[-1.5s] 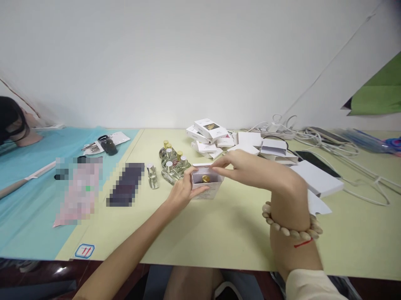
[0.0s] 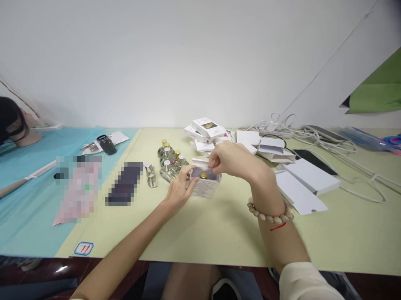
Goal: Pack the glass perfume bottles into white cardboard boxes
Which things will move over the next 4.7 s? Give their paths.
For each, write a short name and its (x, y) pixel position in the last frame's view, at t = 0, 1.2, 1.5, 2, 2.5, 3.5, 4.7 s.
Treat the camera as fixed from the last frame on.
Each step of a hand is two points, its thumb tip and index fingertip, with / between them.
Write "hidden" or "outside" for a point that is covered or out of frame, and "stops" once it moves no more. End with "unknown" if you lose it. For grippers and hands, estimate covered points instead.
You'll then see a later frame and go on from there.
white perfume box with yellow picture: (204, 182) (202, 180) (203, 183) (202, 182) (202, 182) (205, 182) (189, 182)
left hand: (196, 179)/(194, 166) (194, 177)/(198, 174) (194, 179)/(197, 178) (203, 186)/(196, 179) (202, 186)/(201, 181) (206, 194)/(207, 178) (186, 177)/(179, 160)
right hand: (221, 167)/(218, 172) (206, 175)/(202, 162) (208, 175)/(197, 174) (209, 177)/(196, 174) (210, 181)/(197, 171) (215, 184)/(210, 154) (235, 170)/(230, 151)

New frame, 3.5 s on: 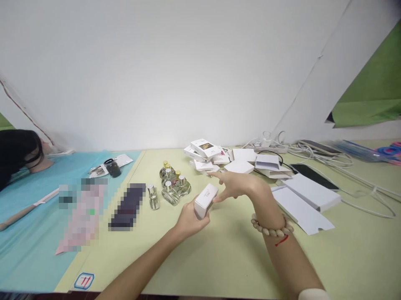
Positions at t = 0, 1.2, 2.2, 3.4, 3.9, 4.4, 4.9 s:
white perfume box with yellow picture: (206, 202) (190, 203) (150, 161) stops
white perfume box with yellow picture: (206, 148) (206, 148) (206, 148) (218, 195) (215, 188) (220, 185) (223, 179)
plain white cardboard insert: (268, 162) (268, 162) (268, 162) (268, 162) (266, 163) (272, 163) (256, 189)
left hand: (208, 215)/(208, 197) (187, 198)/(179, 181) (150, 159)/(148, 154) (221, 199)/(212, 180) (216, 196)/(200, 177) (218, 203)/(218, 192) (240, 222)/(234, 202)
right hand: (214, 203)/(208, 173) (231, 188)/(226, 170) (211, 159)/(219, 142) (256, 168)/(255, 157) (271, 168)/(282, 159) (276, 170)/(275, 166) (279, 184)/(271, 185)

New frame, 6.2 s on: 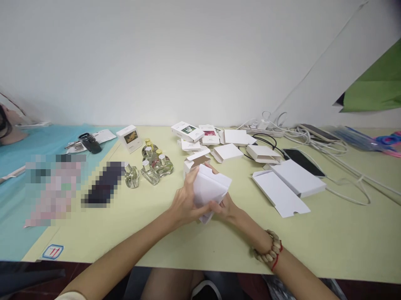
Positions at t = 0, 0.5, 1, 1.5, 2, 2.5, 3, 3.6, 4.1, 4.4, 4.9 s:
white perfume box with yellow picture: (196, 162) (196, 162) (196, 162) (196, 162) (196, 162) (196, 162) (196, 162) (196, 162) (196, 162) (190, 171) (199, 182)
plain white cardboard insert: (209, 191) (207, 190) (207, 196) (209, 197) (211, 192) (200, 185) (208, 180) (212, 186) (220, 172) (217, 162) (226, 155)
left hand: (213, 203)/(195, 166) (213, 211)/(194, 164) (206, 208)/(195, 167) (210, 206)/(205, 170) (220, 229)/(211, 177) (176, 185)/(192, 174) (197, 197)/(197, 175) (216, 218)/(214, 198) (204, 198)/(191, 175) (194, 179)/(187, 159) (189, 180)/(193, 167)
right hand: (206, 202)/(201, 173) (209, 209)/(197, 177) (208, 195)/(203, 165) (206, 198)/(208, 164) (217, 181)/(215, 170) (209, 178)/(216, 164) (215, 172)/(213, 166) (213, 174)/(208, 172) (230, 164)/(226, 160) (230, 163)/(231, 153) (231, 167)/(241, 154)

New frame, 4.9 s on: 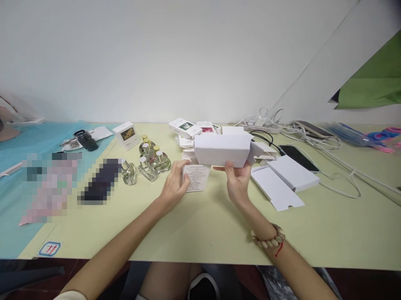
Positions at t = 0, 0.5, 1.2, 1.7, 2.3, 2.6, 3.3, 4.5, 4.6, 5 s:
white perfume box with yellow picture: (196, 177) (198, 181) (200, 181) (200, 182) (202, 182) (203, 183) (203, 183) (206, 184) stops
plain white cardboard insert: (222, 150) (214, 159) (211, 164) (210, 163) (213, 164) (212, 163) (213, 163) (215, 164) (215, 164) (218, 163)
left hand: (187, 176)/(190, 163) (191, 183)/(195, 174) (200, 184)/(187, 171) (200, 185)/(187, 163) (198, 184)/(193, 164) (200, 185)/(191, 167) (199, 184)/(194, 172) (201, 186)/(196, 174) (201, 186)/(196, 171) (201, 186)/(197, 169)
right hand: (228, 162)/(237, 149) (225, 171)/(238, 157) (230, 171)/(234, 160) (229, 169)/(229, 158) (231, 169)/(232, 155) (232, 167)/(230, 154) (230, 166)/(225, 154) (234, 164)/(225, 152) (235, 163)/(225, 152) (224, 166)/(231, 152)

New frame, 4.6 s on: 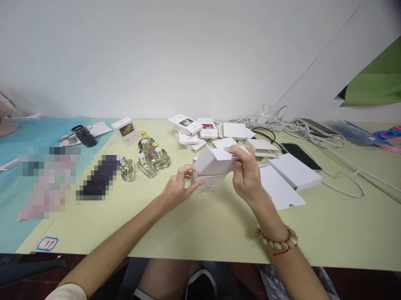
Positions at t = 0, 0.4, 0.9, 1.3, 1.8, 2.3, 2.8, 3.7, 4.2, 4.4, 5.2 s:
white perfume box with yellow picture: (206, 182) (207, 182) (204, 183) (200, 184) (202, 182) (202, 174) (202, 176) (202, 174) (202, 174) (203, 175) (198, 169)
plain white cardboard insert: (216, 161) (218, 160) (217, 163) (218, 163) (216, 168) (209, 164) (203, 166) (201, 165) (202, 167) (202, 167) (199, 160)
left hand: (200, 184)/(195, 169) (200, 184)/(196, 166) (203, 189)/(197, 181) (205, 191)/(198, 183) (204, 189)/(199, 179) (194, 178)/(188, 162) (191, 175)/(195, 169) (191, 173)/(193, 175) (192, 175)/(194, 176) (193, 176)/(195, 175) (156, 152)/(150, 139)
right hand: (236, 160)/(226, 148) (224, 163)/(232, 149) (211, 170)/(232, 153) (212, 169)/(233, 154) (207, 171)/(224, 159) (216, 163)/(214, 158) (213, 164)/(212, 163) (212, 162)/(212, 160) (215, 159)/(217, 152) (216, 159)/(216, 155) (193, 183)/(196, 167)

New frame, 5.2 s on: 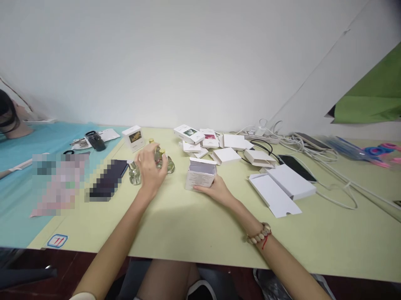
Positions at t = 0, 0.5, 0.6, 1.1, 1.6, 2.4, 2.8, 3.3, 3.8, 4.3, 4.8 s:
white perfume box with yellow picture: (200, 176) (202, 169) (205, 168) (230, 165) (227, 166) (223, 167) (215, 165) (216, 165) (213, 166) stops
plain white cardboard insert: (202, 167) (204, 157) (208, 152) hidden hidden hidden (218, 149) (219, 149) (215, 152) stops
white-capped glass perfume bottle: (135, 173) (138, 178) (138, 179) (141, 184) (155, 183) (177, 192) (181, 186) (186, 178) (179, 174) stops
left hand: (164, 158)/(160, 146) (150, 156)/(142, 154) (149, 156)/(142, 154) (142, 152)/(139, 151) (157, 157)/(153, 151) (176, 169)/(162, 157) (191, 183)/(186, 171) (190, 180)/(193, 168) (178, 167)/(175, 153) (161, 169)/(158, 165) (167, 169)/(153, 173)
right hand: (196, 188)/(199, 173) (204, 176)/(206, 164) (213, 168)/(209, 161) (226, 164)/(209, 165) (225, 164)/(212, 163) (224, 163)/(212, 163) (224, 163)/(220, 160) (226, 163)/(222, 161) (221, 164)/(220, 161) stops

